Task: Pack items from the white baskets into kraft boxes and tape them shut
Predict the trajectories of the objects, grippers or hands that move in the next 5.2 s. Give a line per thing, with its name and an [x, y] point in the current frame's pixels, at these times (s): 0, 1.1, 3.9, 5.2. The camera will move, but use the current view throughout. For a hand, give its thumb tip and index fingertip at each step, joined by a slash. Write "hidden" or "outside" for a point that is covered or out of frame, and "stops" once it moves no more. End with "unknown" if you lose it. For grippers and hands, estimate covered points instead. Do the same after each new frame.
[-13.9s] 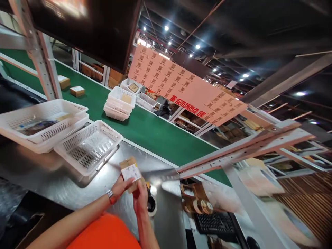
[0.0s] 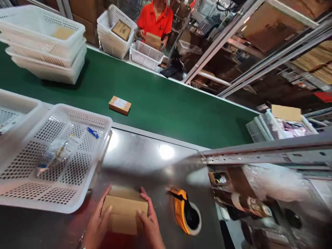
plain kraft box: [124, 211] hidden [135, 240] [141, 234]
yellow tape dispenser: [186, 212] [195, 235] outside [190, 229]
right hand: [139, 213]/[140, 200] [194, 238]/[191, 210] outside [165, 236]/[157, 217]

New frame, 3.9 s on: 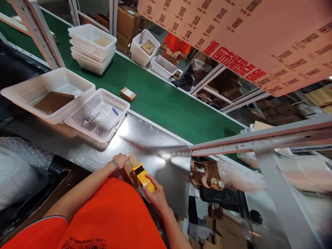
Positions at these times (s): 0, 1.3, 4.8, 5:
plain kraft box: [132, 168] [137, 165] [130, 159] [130, 158]
yellow tape dispenser: [144, 179] [165, 171] stops
item in clear plastic packet: [92, 118] [92, 118] [131, 159] [128, 156]
right hand: [144, 187]/[144, 177] [150, 164]/[148, 161] [133, 160]/[133, 162] [131, 164]/[131, 161]

